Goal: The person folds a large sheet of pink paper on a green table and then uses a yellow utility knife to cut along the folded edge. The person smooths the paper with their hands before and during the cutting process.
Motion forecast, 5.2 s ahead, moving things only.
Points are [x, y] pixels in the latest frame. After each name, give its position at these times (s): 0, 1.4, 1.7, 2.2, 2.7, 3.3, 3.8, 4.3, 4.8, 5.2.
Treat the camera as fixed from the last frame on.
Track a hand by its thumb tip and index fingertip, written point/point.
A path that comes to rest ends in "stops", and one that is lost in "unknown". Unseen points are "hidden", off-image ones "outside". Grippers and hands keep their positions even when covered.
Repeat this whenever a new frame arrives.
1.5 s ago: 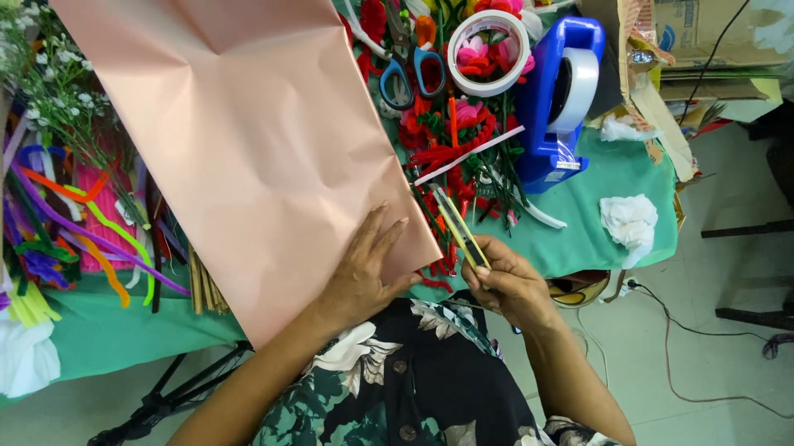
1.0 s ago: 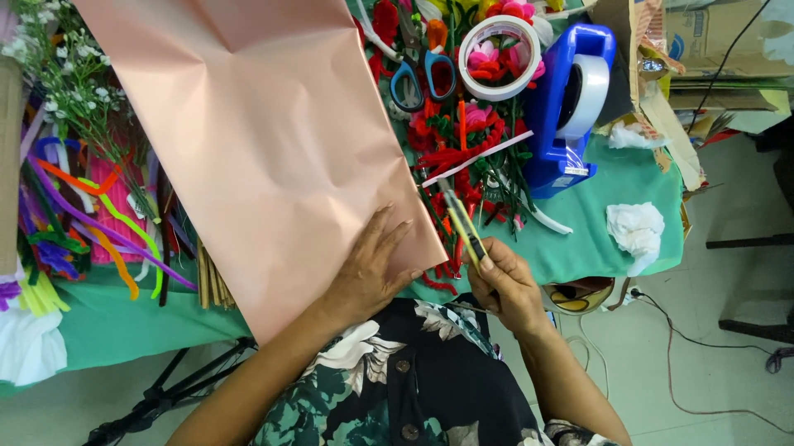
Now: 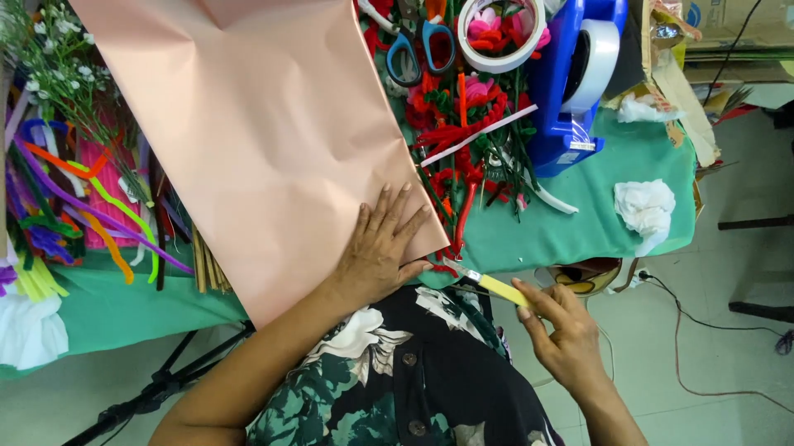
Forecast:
yellow utility knife: [499, 287] [465, 232] [507, 291] [497, 308] [492, 305] [479, 291] [484, 293] [483, 288] [480, 279] [484, 270]
left hand: [430, 266]/[430, 206] [415, 248]/[417, 197] stops
right hand: [523, 309]/[518, 277] [449, 244]/[457, 253] [517, 311]/[520, 319] [505, 332]/[523, 352] [498, 329]/[506, 344] [487, 313]/[494, 331] [494, 314]/[499, 333] [495, 308]/[497, 326] [490, 298]/[496, 315] [497, 291]/[498, 307]

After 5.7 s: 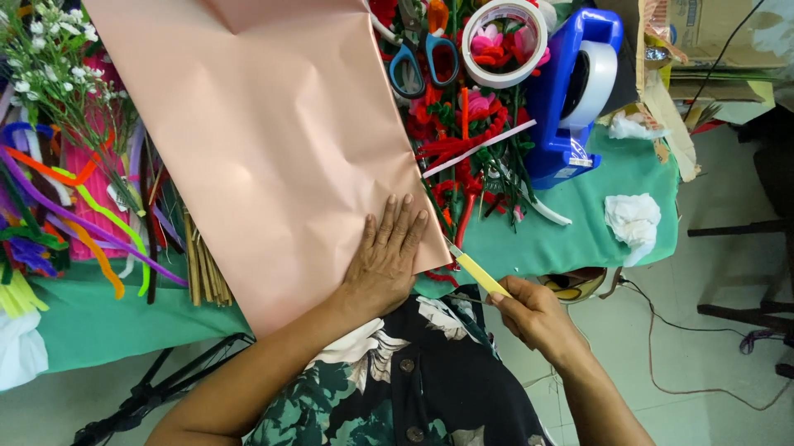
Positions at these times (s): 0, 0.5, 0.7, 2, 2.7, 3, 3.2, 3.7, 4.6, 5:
large pink paper sheet: [275, 149] [275, 148] [276, 148] [278, 146] [277, 146] [277, 146] [276, 147] [277, 149] [285, 136] [280, 133]
yellow utility knife: [480, 275] [478, 268] [475, 261] [465, 240] [465, 229] [462, 225] [463, 221] [464, 214] [457, 214] [452, 218]
left hand: [410, 271]/[425, 213] [409, 271]/[425, 214] [409, 271]/[426, 213] [411, 272]/[426, 213] [412, 273]/[426, 212] [411, 271]/[426, 212] [411, 274]/[425, 212] [409, 273]/[425, 213] [214, 205]/[140, 170] [226, 217]/[216, 173]
right hand: [494, 295]/[492, 310] [493, 289]/[490, 302] [490, 282]/[487, 295] [479, 261]/[475, 275] [482, 251]/[478, 262] [477, 247]/[473, 259] [479, 242]/[476, 253] [478, 236]/[472, 244] [472, 237]/[467, 245] [465, 236]/[460, 243]

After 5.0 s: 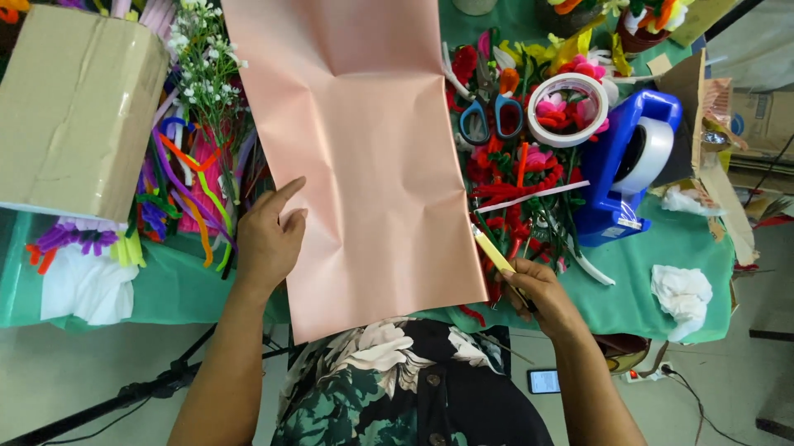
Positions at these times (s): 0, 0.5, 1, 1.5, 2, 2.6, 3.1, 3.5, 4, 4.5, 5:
large pink paper sheet: [360, 155] [351, 208] [354, 219] [348, 216] [342, 210] stops
yellow utility knife: [495, 255] [520, 287] [490, 312] [486, 313] [483, 319] [537, 231] [447, 202] [458, 198] [478, 181] [448, 281] [479, 267]
pile of red and green pipe cleaners: [517, 198] [517, 198] [517, 198] [517, 198] [517, 198] [517, 198] [518, 188] [518, 184] [526, 184] [523, 205] [523, 205]
left hand: [300, 217]/[302, 178] [257, 245]/[244, 196] [378, 249]/[386, 214] [457, 265]/[436, 206] [454, 272]/[431, 205] [456, 272]/[427, 203] [451, 270]/[426, 206] [451, 269]/[426, 204] [444, 256]/[438, 210] stops
right hand: [504, 274]/[499, 281] [533, 310]/[527, 321] [501, 327]/[504, 345] [499, 330]/[492, 340] [496, 336]/[491, 349] [531, 264]/[522, 260] [472, 214]/[465, 198] [488, 215]/[491, 201] [502, 198]/[512, 187] [467, 293]/[464, 260] [481, 279]/[485, 271]

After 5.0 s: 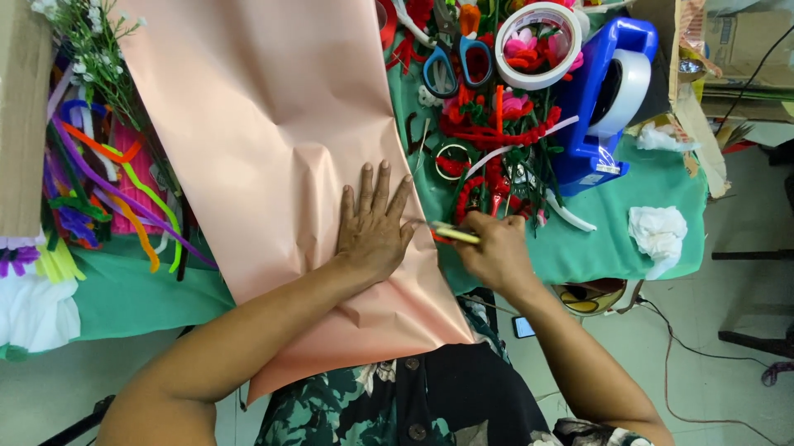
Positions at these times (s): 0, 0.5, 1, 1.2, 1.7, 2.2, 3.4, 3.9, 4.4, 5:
yellow utility knife: [457, 234] [538, 187] [431, 270] [431, 269] [567, 206] [468, 310] [523, 244] [515, 246] [510, 251] [526, 274]
left hand: [416, 223]/[408, 178] [414, 227]/[405, 176] [413, 228]/[402, 179] [412, 228]/[400, 179] [406, 218]/[395, 171] [422, 221]/[402, 179] [435, 260]/[431, 248] [460, 338]/[441, 291] [445, 324]/[433, 304] [410, 293]/[410, 288]
right hand: [460, 246]/[464, 237] [545, 199]/[562, 176] [452, 260]/[457, 248] [457, 262]/[460, 253] [559, 213]/[559, 197] [461, 312]/[439, 297] [501, 288]/[472, 259] [496, 290]/[464, 268] [494, 290]/[465, 269] [542, 285]/[532, 294]

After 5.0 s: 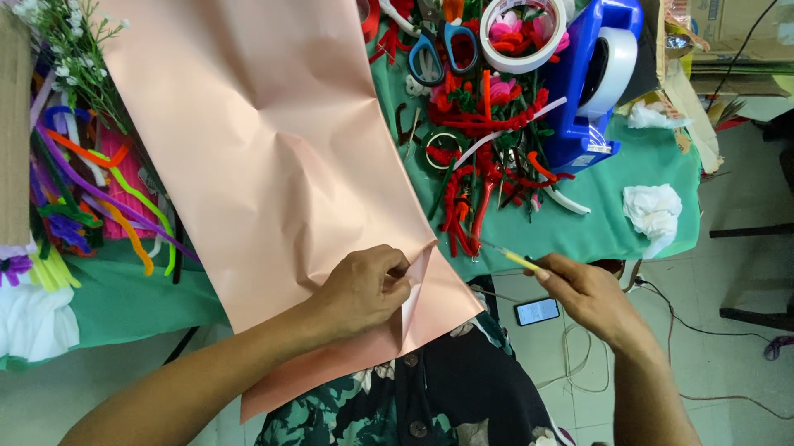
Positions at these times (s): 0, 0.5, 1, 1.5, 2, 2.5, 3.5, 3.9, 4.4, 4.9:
yellow utility knife: [521, 260] [493, 276] [470, 260] [460, 250] [463, 251] [442, 260] [440, 254] [445, 251] stops
left hand: [406, 285]/[405, 280] [403, 286]/[403, 284] [407, 299]/[402, 298] [422, 314]/[412, 307] [417, 216]/[395, 165] [390, 227]/[362, 177] [410, 212]/[392, 168] [410, 210]/[391, 166] [397, 194]/[394, 164] [389, 176]/[383, 142]
right hand: [538, 270]/[529, 279] [512, 277]/[525, 305] [490, 263]/[494, 288] [473, 255]/[477, 276] [470, 263]/[462, 265] [455, 270]/[441, 259] [452, 303]/[450, 246] [463, 285]/[455, 242] [459, 277]/[457, 239] [466, 278]/[462, 248]

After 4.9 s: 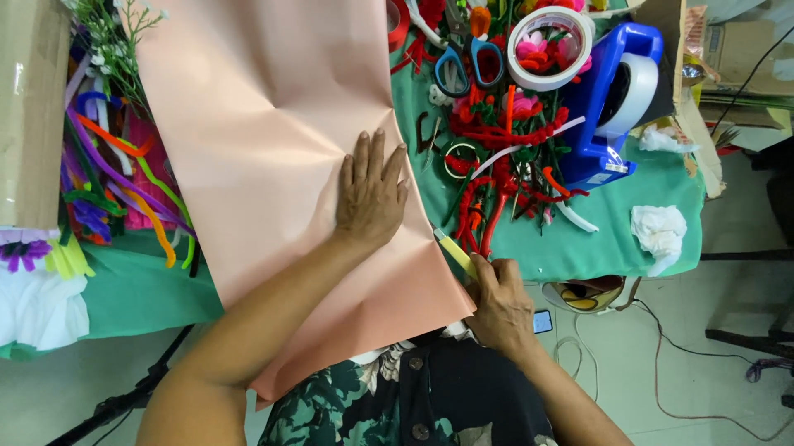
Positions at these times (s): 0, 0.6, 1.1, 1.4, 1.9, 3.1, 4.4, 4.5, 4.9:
yellow utility knife: [457, 254] [458, 244] [457, 242] [457, 238] [454, 235] [452, 221] [446, 207] [446, 201] [441, 190]
left hand: [404, 182]/[401, 148] [418, 184]/[401, 142] [421, 186]/[401, 143] [420, 186]/[400, 142] [421, 186]/[401, 143] [399, 162]/[396, 127] [399, 159]/[393, 122] stops
right hand: [474, 286]/[472, 256] [485, 267]/[472, 240] [482, 260]/[470, 239] [481, 256]/[471, 234] [476, 251]/[469, 230] [472, 243]/[466, 223] [461, 225]/[458, 204] [460, 222]/[458, 201] [459, 210]/[453, 187]

